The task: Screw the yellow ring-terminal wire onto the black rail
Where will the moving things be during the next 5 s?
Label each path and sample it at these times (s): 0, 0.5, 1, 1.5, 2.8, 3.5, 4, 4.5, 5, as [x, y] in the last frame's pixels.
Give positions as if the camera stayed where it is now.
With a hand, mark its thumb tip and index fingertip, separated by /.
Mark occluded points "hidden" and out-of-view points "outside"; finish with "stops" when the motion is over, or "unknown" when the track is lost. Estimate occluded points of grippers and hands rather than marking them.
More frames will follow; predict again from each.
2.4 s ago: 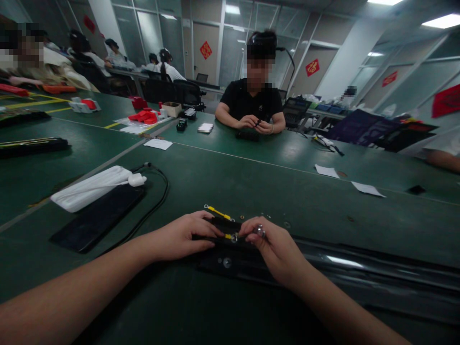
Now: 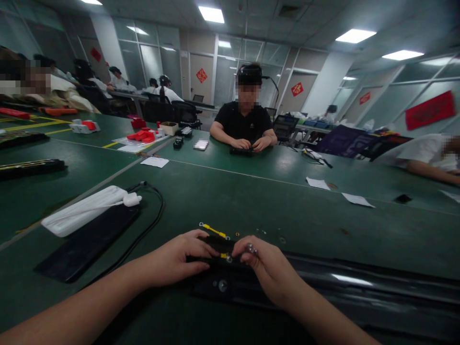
small silver wrench: [248, 250] [246, 252] [247, 253] [247, 254] [251, 250] [257, 243] [253, 247] [248, 251] [248, 254]
right hand: [244, 253]/[237, 259] [242, 256]/[236, 260] [242, 257]/[237, 260] [240, 257]/[236, 259] [247, 251]/[239, 259] [248, 245]/[241, 249] [243, 249]/[240, 254] [236, 256]/[237, 257] [235, 259]/[239, 260]

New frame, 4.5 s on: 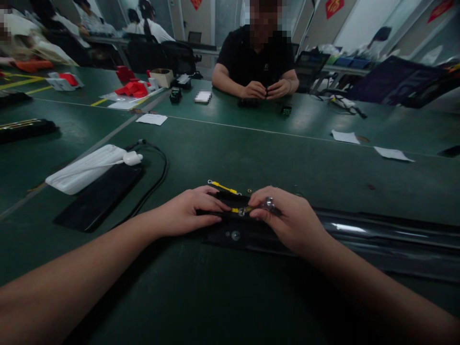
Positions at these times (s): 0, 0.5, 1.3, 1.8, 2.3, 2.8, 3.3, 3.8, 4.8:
small silver wrench: [264, 204] [265, 207] [270, 208] [266, 208] [289, 184] [272, 181] hidden hidden hidden
yellow ring-terminal wire: [224, 188] [224, 188] [224, 188] [224, 188] [224, 188] [224, 188] [220, 183] [215, 214] [217, 230]
left hand: [219, 220]/[232, 217] [219, 220]/[232, 217] [219, 221]/[232, 216] [219, 221]/[234, 215] [220, 222]/[231, 218] [209, 185]/[221, 177] [213, 185]/[216, 185] [202, 212]/[205, 215] [207, 230]/[211, 232]
right hand: [251, 209]/[252, 210] [249, 211]/[253, 213] [257, 210]/[258, 214] [250, 213]/[255, 215] [290, 178]/[285, 182] [278, 175]/[281, 177] [255, 191]/[249, 187] [245, 193]/[250, 192] [260, 183]/[256, 182]

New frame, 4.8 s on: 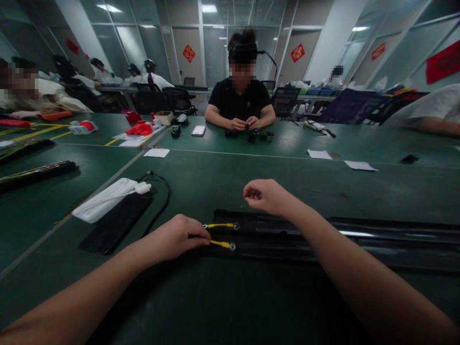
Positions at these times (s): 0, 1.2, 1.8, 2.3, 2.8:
small metal nut: [255, 196] [231, 247] stops
left hand: [208, 243]/[212, 245] [200, 246]/[211, 251] stops
right hand: [248, 200]/[245, 200] [236, 250]/[232, 245] stops

